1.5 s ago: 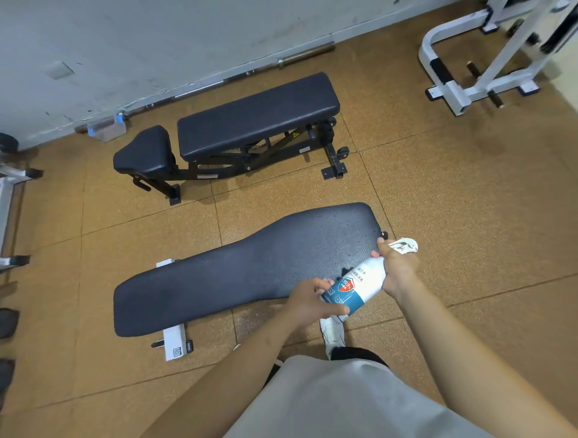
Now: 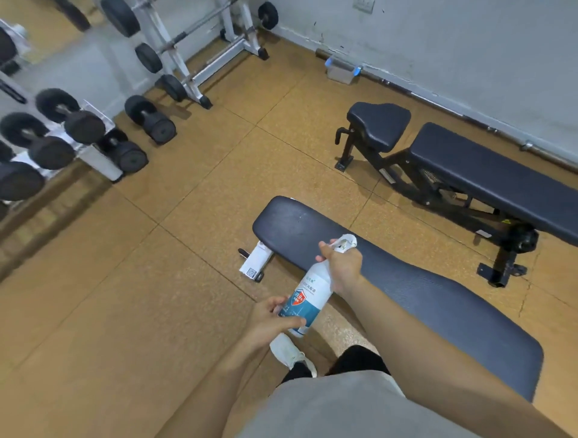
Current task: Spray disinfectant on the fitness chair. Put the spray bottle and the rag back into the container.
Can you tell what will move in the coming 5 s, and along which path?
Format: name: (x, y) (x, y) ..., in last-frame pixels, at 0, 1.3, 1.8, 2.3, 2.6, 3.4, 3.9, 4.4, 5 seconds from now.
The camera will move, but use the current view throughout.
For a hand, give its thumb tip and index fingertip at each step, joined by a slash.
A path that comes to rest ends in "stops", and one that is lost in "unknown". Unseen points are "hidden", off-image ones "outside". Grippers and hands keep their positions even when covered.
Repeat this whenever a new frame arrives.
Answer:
white and teal spray bottle: (314, 288) (235, 154) (164, 83) (178, 58) (223, 34) outside outside outside (363, 8)
pink rag: hidden hidden hidden hidden (215, 126) (281, 81) (311, 55) (329, 49) (341, 62)
left hand: (302, 325)/(293, 307) (229, 182)/(228, 170) (158, 116)/(163, 109) (165, 67)/(172, 65) (191, 49)/(194, 48) outside outside outside outside
right hand: (321, 244)/(330, 245) (241, 115)/(244, 118) (173, 35)/(169, 43) (203, 26)/(199, 41) (231, 31)/(228, 29) outside outside outside (368, 4)/(370, 6)

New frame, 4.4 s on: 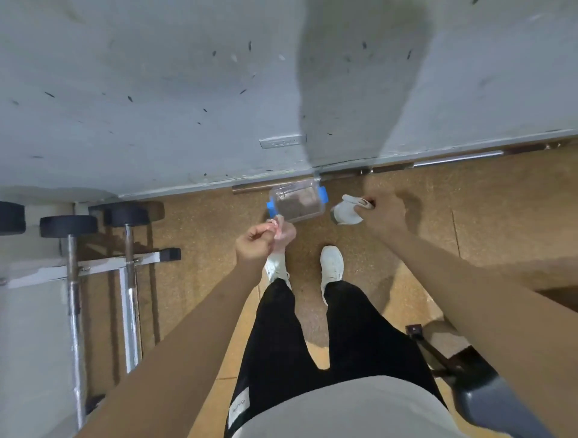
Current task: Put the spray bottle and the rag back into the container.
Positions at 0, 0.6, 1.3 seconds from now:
white and teal spray bottle: (348, 211) (314, 187) (297, 207)
pink rag: (283, 234) (291, 199) (291, 199)
left hand: (275, 234)/(278, 234) (272, 216)/(274, 215) (269, 235)/(270, 231)
right hand: (359, 209)/(359, 208) (320, 178)/(322, 173) (301, 201)/(301, 199)

